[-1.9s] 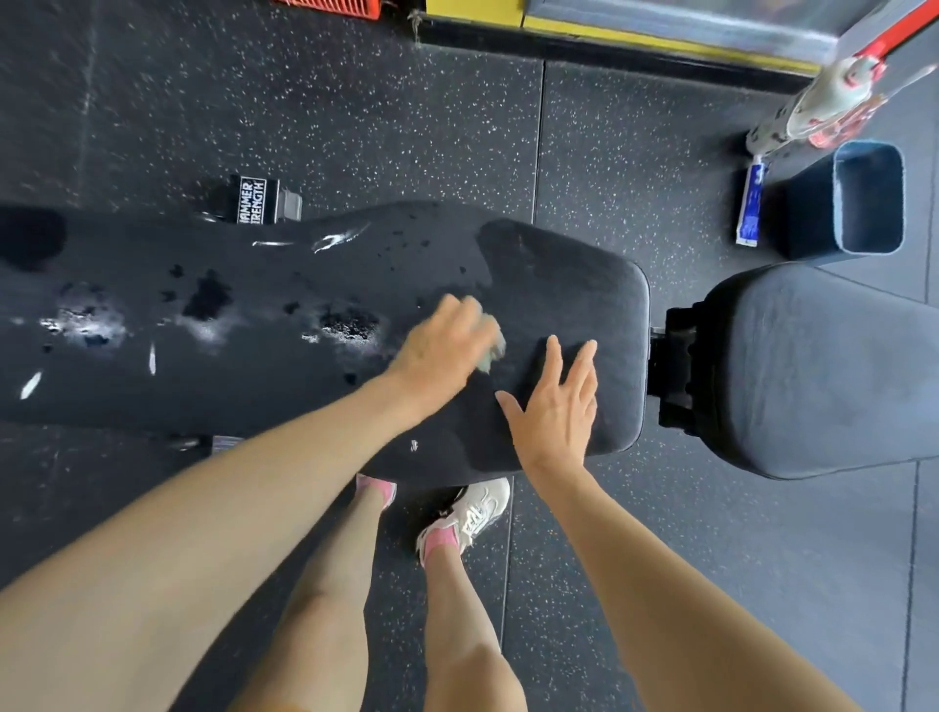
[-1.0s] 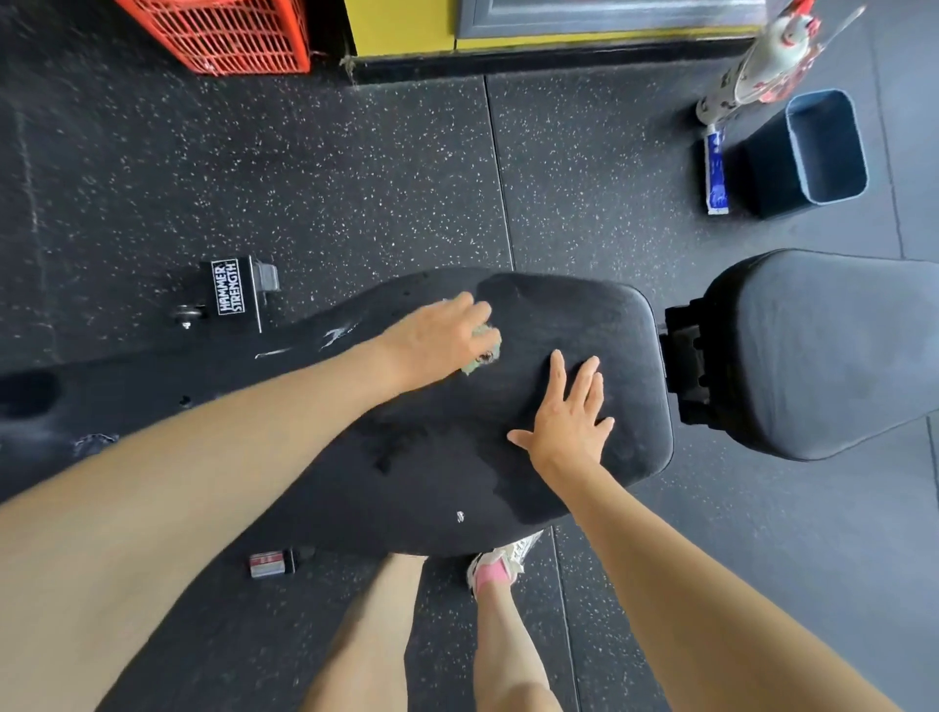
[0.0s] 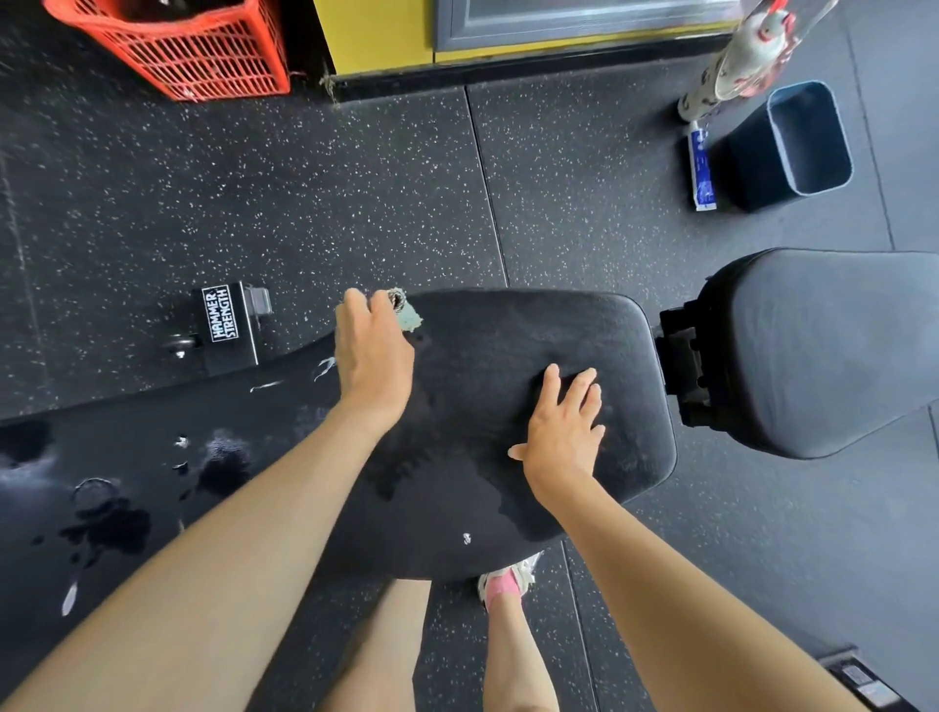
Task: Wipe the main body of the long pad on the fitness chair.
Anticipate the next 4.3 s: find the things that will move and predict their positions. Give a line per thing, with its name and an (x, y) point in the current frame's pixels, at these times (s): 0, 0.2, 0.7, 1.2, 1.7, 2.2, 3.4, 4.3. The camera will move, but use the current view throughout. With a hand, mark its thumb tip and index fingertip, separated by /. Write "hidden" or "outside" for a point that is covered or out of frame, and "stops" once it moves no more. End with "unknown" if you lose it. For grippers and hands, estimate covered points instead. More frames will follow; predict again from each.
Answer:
small pale green cloth: (403, 311) (487, 305) (461, 406) (412, 345) (457, 424) (508, 550) (535, 561) (424, 546)
left hand: (373, 334)/(383, 314) (449, 316)/(465, 301) (415, 379)/(443, 390) (366, 361)/(406, 343) (411, 447)/(446, 420) (460, 545)/(504, 542) (491, 546)/(528, 558) (398, 580)/(416, 537)
right hand: (514, 445)/(560, 362) (514, 440)/(559, 361) (513, 441)/(557, 362) (517, 441)/(559, 366) (548, 489)/(570, 442) (592, 557)/(581, 487) (607, 597)/(620, 524) (549, 599)/(552, 526)

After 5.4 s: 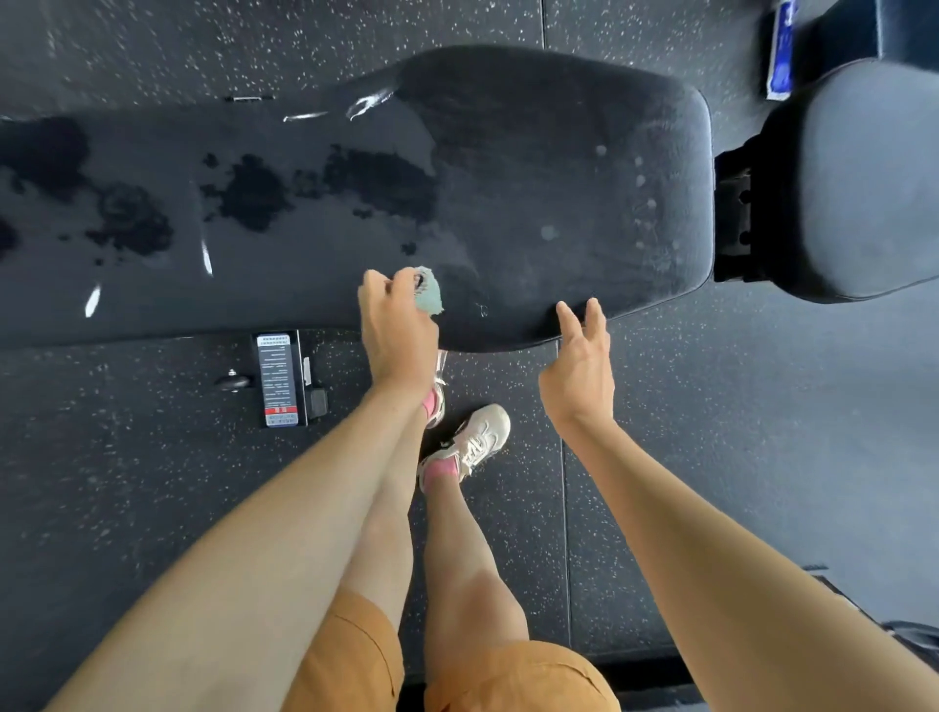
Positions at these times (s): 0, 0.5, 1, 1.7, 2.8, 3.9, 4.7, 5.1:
small pale green cloth: (425, 292) (501, 341) (452, 285) (443, 266) (431, 154) (419, 85) (339, 145) (342, 168)
left hand: (398, 321)/(410, 282) (458, 343)/(489, 338) (407, 286)/(442, 273) (394, 257)/(433, 257) (379, 136)/(407, 151) (383, 110)/(391, 80) (294, 166)/(326, 138) (284, 159)/(332, 159)
right hand: (566, 366)/(567, 302) (550, 364)/(560, 298) (552, 326)/(576, 275) (478, 282)/(528, 226) (438, 225)/(496, 131) (441, 226)/(494, 136) stops

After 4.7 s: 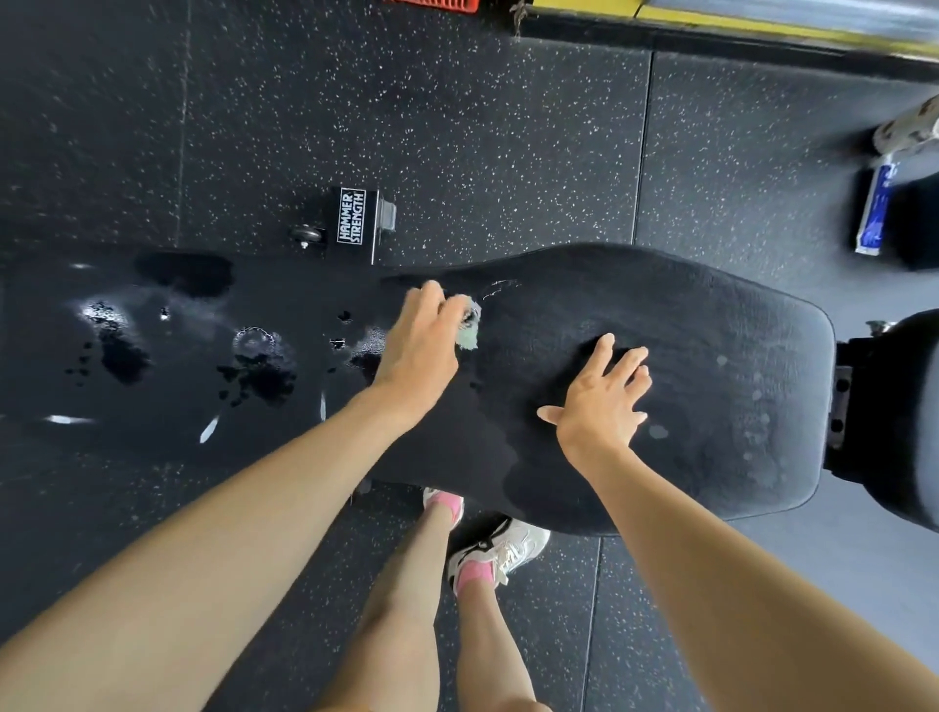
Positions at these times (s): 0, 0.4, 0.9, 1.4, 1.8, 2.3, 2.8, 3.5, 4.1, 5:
small pale green cloth: (468, 324) (468, 349) (490, 286) (466, 320) (448, 311) (440, 297) (452, 302) (493, 342) (439, 367) (522, 467)
left hand: (423, 340)/(457, 316) (415, 334)/(460, 339) (449, 307)/(489, 289) (421, 320)/(457, 301) (402, 321)/(440, 308) (400, 309)/(432, 295) (426, 312)/(442, 302) (447, 346)/(488, 341) (404, 392)/(438, 360) (487, 487)/(509, 469)
right hand: (544, 407)/(617, 334) (543, 407)/(615, 334) (541, 404)/(613, 331) (545, 405)/(615, 332) (544, 407)/(616, 335) (549, 404)/(620, 334) (550, 403)/(621, 334) (555, 422)/(588, 373) (502, 478)/(569, 414) (545, 495)/(595, 437)

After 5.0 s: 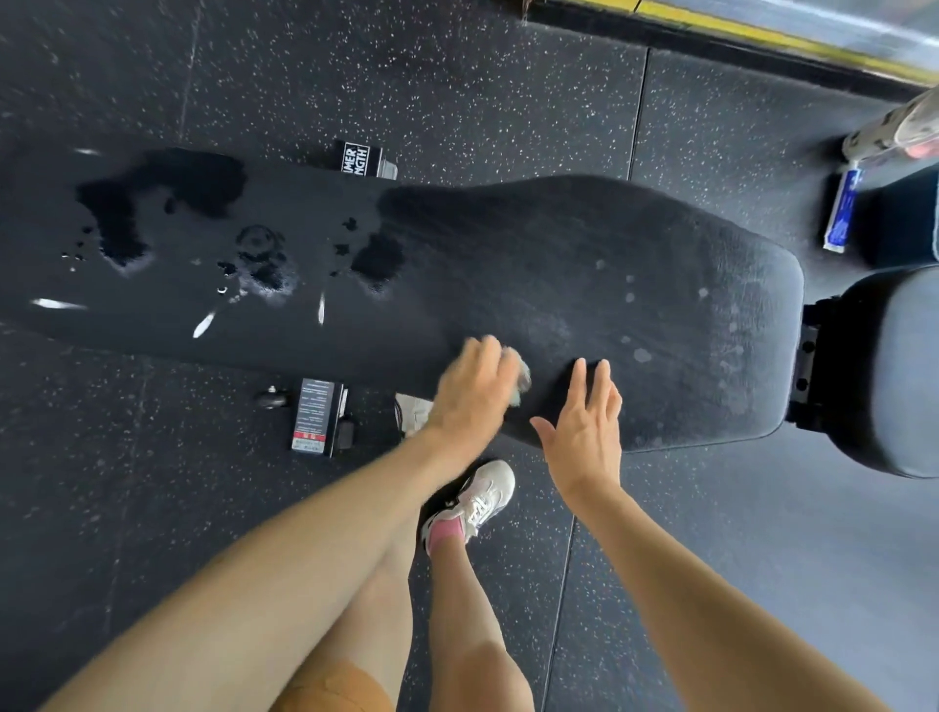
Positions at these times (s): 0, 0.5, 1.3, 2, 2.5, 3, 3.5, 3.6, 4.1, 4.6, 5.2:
small pale green cloth: (518, 380) (552, 412) (465, 391) (364, 319) (400, 283) (449, 387) (428, 327) (369, 270) (390, 257) (414, 257) (325, 179)
left hand: (483, 399)/(505, 382) (504, 437)/(529, 405) (437, 422)/(452, 383) (334, 349)/(349, 311) (370, 309)/(394, 277) (412, 384)/(443, 377) (392, 336)/(423, 327) (338, 294)/(361, 262) (354, 274)/(385, 250) (362, 263)/(401, 253) (304, 202)/(310, 171)
right hand: (538, 413)/(587, 358) (583, 454)/(595, 395) (552, 443)/(570, 400) (486, 396)/(513, 341) (469, 363)/(492, 304) (499, 372)/(505, 302) (498, 371)/(499, 310) (502, 361)/(501, 304) (438, 305)/(469, 240) (435, 312)/(494, 217) (432, 313)/(493, 217)

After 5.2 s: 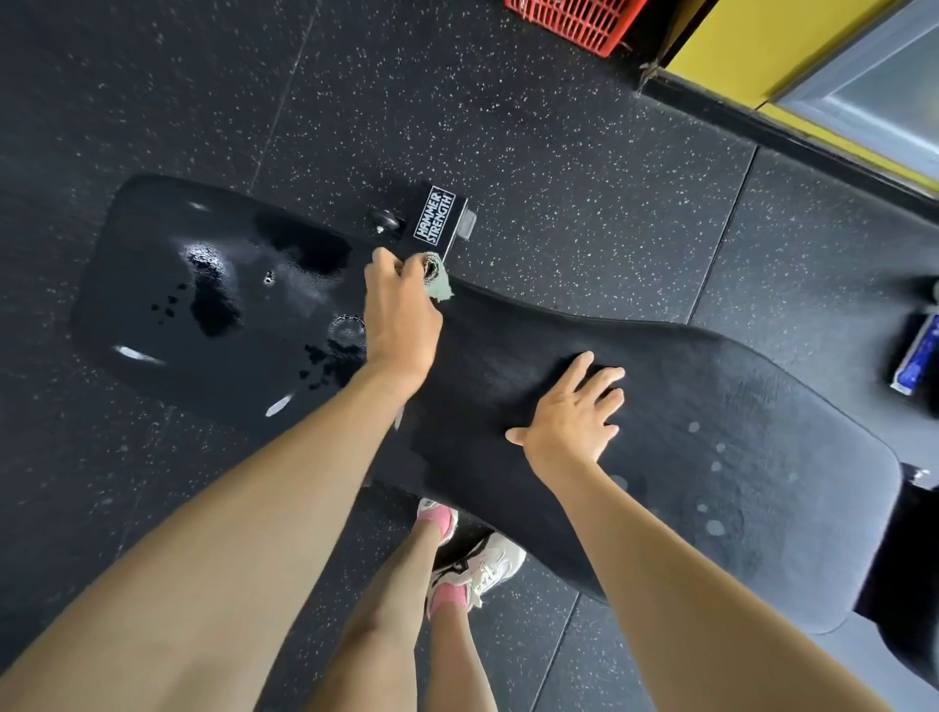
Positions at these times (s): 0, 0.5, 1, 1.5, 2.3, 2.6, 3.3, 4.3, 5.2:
small pale green cloth: (434, 277) (425, 275) (359, 253) (382, 344) (431, 449) (430, 457) (457, 480) (413, 485) (321, 423)
left hand: (408, 298)/(420, 266) (389, 297)/(403, 277) (330, 274)/(340, 251) (358, 371)/(372, 339) (390, 479)/(411, 456) (381, 480)/(404, 466) (427, 482)/(445, 476) (387, 501)/(401, 474) (294, 453)/(310, 415)
right hand: (509, 431)/(595, 352) (511, 429)/(596, 352) (512, 426)/(598, 351) (505, 447)/(534, 382) (496, 481)/(509, 421) (504, 495)/(518, 436) (512, 526)/(523, 454) (535, 555)/(553, 491) (468, 516)/(468, 445)

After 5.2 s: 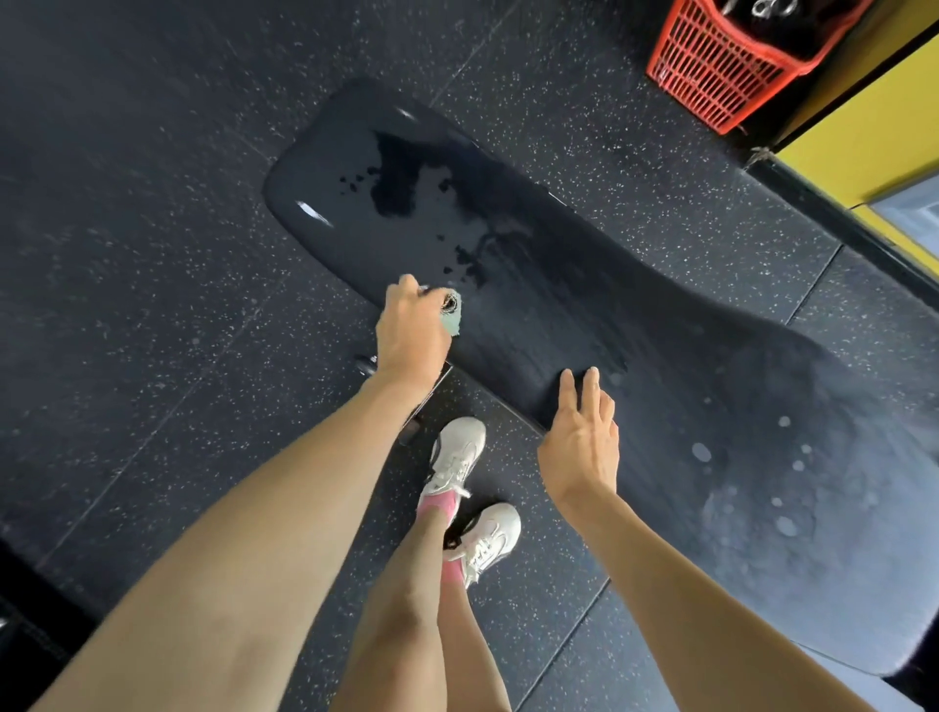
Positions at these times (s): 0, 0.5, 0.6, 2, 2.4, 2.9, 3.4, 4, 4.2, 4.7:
small pale green cloth: (449, 310) (466, 334) (445, 316) (435, 325) (421, 320) (408, 276) (396, 290) (442, 338) (363, 240) (425, 259)
left hand: (420, 326)/(439, 302) (418, 342)/(452, 323) (405, 319)/(443, 303) (389, 327)/(423, 316) (387, 293)/(409, 308) (367, 289)/(396, 275) (363, 301)/(393, 283) (412, 345)/(444, 322) (339, 257)/(356, 231) (390, 272)/(419, 251)
right hand: (557, 431)/(576, 365) (514, 358)/(549, 312) (511, 348)/(560, 311) (505, 352)/(568, 296) (503, 352)/(564, 294) (505, 353)/(565, 295) (503, 354)/(563, 297) (498, 352)/(560, 298) stops

